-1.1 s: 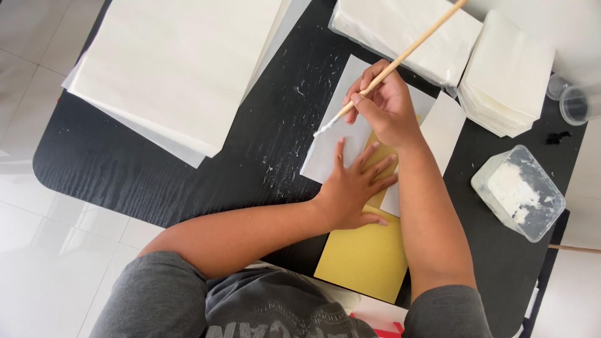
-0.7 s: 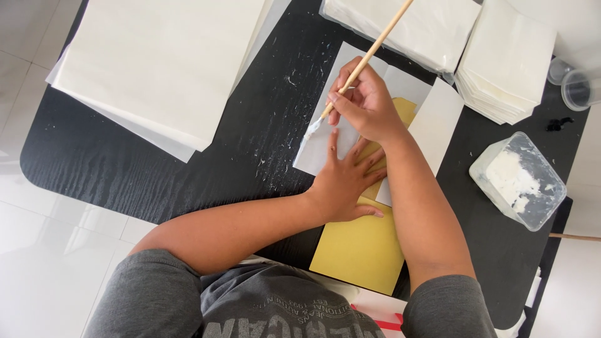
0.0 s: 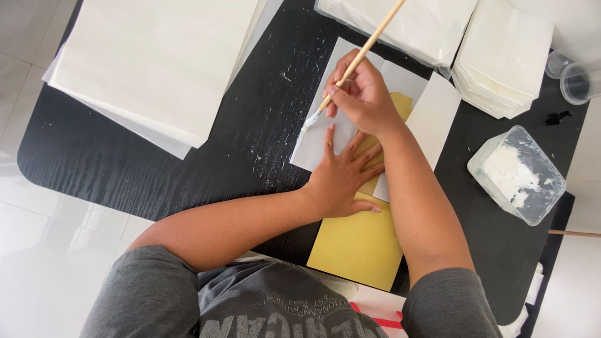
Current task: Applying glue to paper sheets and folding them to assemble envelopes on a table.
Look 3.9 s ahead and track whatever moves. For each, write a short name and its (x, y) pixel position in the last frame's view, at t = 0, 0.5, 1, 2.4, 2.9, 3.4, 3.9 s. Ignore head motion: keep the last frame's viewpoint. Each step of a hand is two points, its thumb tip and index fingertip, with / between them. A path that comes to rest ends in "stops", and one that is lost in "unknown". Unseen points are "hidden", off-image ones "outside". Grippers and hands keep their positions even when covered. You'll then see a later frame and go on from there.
wooden glue brush: (356, 62) (366, 57) (359, 61) (373, 59) (392, 53) (380, 52) (383, 55)
right hand: (328, 86)/(339, 82) (341, 72)/(351, 68) (334, 77)/(342, 73) (341, 82)/(347, 72) (354, 70)/(361, 58) (357, 59)/(366, 51) (355, 63)/(366, 52)

